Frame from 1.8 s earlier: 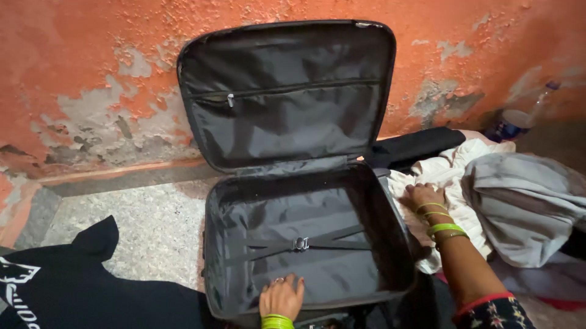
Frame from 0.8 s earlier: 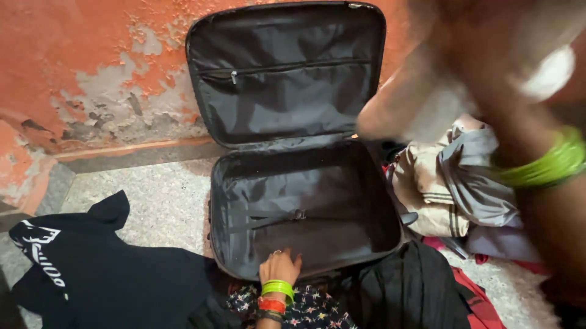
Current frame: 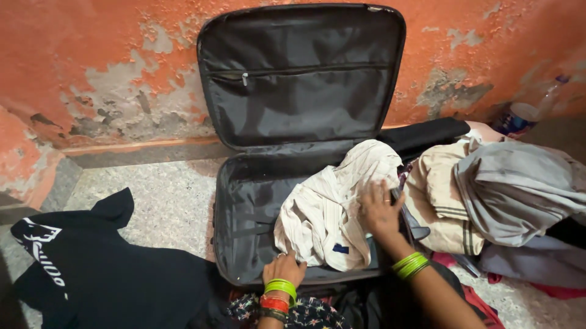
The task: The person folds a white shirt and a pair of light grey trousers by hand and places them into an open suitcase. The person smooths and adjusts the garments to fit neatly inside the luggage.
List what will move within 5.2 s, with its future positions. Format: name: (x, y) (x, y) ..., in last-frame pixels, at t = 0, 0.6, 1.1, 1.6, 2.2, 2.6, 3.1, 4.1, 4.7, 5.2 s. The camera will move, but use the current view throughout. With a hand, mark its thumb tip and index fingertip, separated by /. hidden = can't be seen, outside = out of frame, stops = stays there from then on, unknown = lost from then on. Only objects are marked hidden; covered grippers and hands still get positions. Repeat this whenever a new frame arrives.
white ribbed shirt: (334, 207) (336, 206) (332, 205) (326, 206) (299, 206) (303, 203) (284, 200) (286, 164) (292, 223) (293, 220)
left hand: (305, 264)/(292, 258) (301, 258)/(288, 250) (306, 250)/(272, 219) (290, 245)/(307, 223) (215, 203)/(223, 192) (241, 198)/(263, 179) (223, 191)/(245, 157) (178, 195)/(188, 182) (242, 235)/(239, 230) (261, 237)/(240, 232)
right hand: (364, 209)/(364, 193) (333, 219)/(335, 212) (323, 203)/(316, 188) (336, 239)/(329, 214) (333, 221)/(344, 197) (324, 243)/(326, 217) (342, 222)/(346, 216) (401, 121)/(399, 94) (312, 271)/(301, 269) (335, 202)/(328, 207)

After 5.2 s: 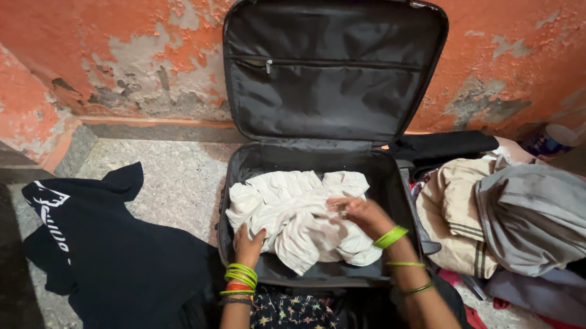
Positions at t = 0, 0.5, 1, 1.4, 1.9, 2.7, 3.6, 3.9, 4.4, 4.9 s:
white ribbed shirt: (300, 218) (300, 220) (308, 196) (294, 224) (292, 221) (385, 180) (338, 150) (334, 197) (330, 215) (326, 212)
left hand: (265, 230)/(244, 222) (273, 239)/(271, 237) (285, 239)/(269, 215) (264, 243)/(258, 226) (247, 238)/(245, 227) (184, 185)/(180, 170) (179, 196)/(161, 181) (206, 264)/(186, 252) (229, 289)/(210, 257) (260, 269)/(262, 239)
right hand: (348, 205)/(339, 209) (319, 257)/(319, 242) (352, 164)/(348, 167) (272, 225)/(263, 211) (339, 267)/(336, 252) outside (581, 167)/(556, 153) (470, 226)/(451, 221) (466, 261)/(455, 250) (453, 251)/(445, 245)

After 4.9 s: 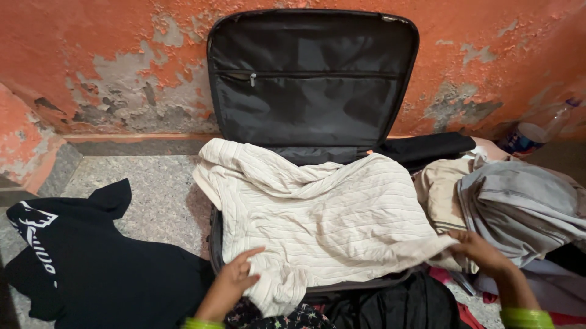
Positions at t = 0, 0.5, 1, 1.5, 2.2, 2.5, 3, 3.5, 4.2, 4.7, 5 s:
white ribbed shirt: (320, 219) (313, 209) (319, 212) (318, 212) (322, 212) (331, 210) (339, 225) (349, 223) (352, 223) (345, 220) (346, 223)
left hand: (257, 280)/(258, 250) (249, 237)/(235, 225) (253, 259)/(233, 245) (257, 278)/(245, 264) (270, 263)/(263, 255) (249, 230)/(244, 221) (257, 257)/(262, 243) (259, 262)/(263, 248) (247, 222)/(226, 201) (238, 216)/(236, 206) (269, 240)/(252, 247)
right hand: (447, 251)/(439, 246) (428, 212)/(433, 207) (412, 217)/(420, 208) (414, 206)/(416, 205) (413, 220)/(410, 208) (449, 195)/(443, 191) (371, 225)/(370, 209) (275, 261)/(272, 245) (288, 226)/(299, 207) (299, 223)/(299, 212) (290, 230)/(286, 221)

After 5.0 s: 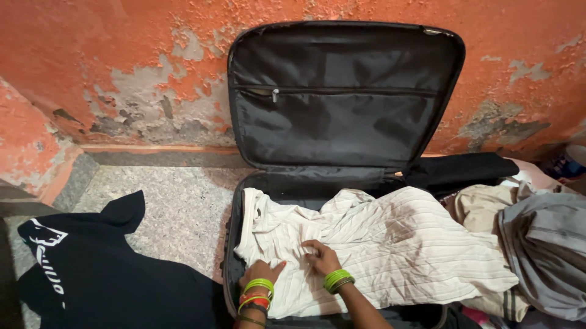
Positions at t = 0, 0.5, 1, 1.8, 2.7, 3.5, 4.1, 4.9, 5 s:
left hand: (283, 265)/(265, 271) (264, 247)/(269, 240) (283, 254)/(283, 245) (286, 280)/(284, 262) (290, 278)/(283, 263) (275, 245)/(272, 241) (274, 249)/(264, 244) (257, 233)/(262, 224) (261, 252)/(264, 240)
right hand: (306, 256)/(302, 246) (326, 250)/(320, 243) (321, 249)/(319, 234) (299, 206)/(299, 201) (301, 211)/(306, 199) (302, 232)/(303, 228) (313, 241)/(318, 233) (349, 220)/(345, 219) (343, 238)/(341, 239)

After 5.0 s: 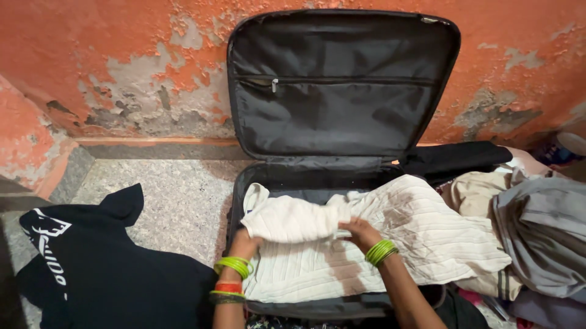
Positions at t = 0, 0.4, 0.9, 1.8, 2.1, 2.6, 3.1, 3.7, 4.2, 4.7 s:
white ribbed shirt: (368, 239) (363, 238) (365, 240) (362, 237) (360, 236) (360, 239) (364, 239) (361, 234) (356, 236) (363, 228)
left hand: (262, 238)/(265, 228) (266, 267)/(262, 268) (265, 250)/(259, 246) (274, 229)/(249, 216) (296, 252)/(295, 227) (298, 251)/(294, 232) (325, 219)/(326, 212) (317, 230)/(318, 225) (308, 229)/(308, 222) (322, 233)/(323, 219)
right hand: (342, 223)/(340, 224) (336, 253)/(345, 256) (341, 264)/(345, 246) (317, 260)/(309, 243) (339, 213)/(335, 206) (356, 193)/(359, 188) (358, 222)/(352, 212) (403, 160)/(406, 158) (420, 160)/(419, 158) (439, 132)/(431, 122)

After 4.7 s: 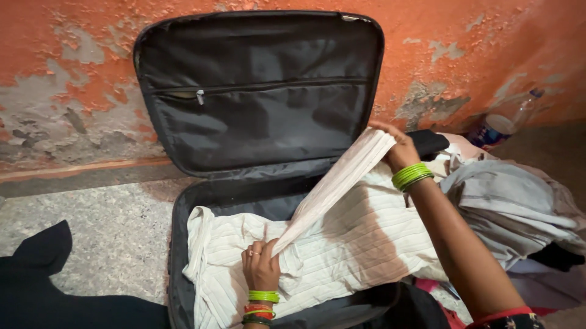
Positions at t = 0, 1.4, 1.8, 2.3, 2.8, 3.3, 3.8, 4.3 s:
white ribbed shirt: (316, 242) (318, 236) (312, 241) (318, 243) (314, 241) (317, 245) (276, 257) (271, 257)
left hand: (275, 253)/(275, 238) (298, 282)/(291, 256) (302, 281)/(295, 249) (293, 278)/(291, 253) (293, 277)/(290, 258) (280, 249)/(278, 244) (281, 248)/(275, 244) (292, 257)/(287, 250)
right hand: (380, 134)/(372, 124) (398, 159)/(403, 164) (375, 188)/(383, 168) (432, 242)/(439, 239) (422, 226)/(406, 227) (414, 218)/(418, 209) (321, 266)/(311, 248) (308, 226)/(306, 225)

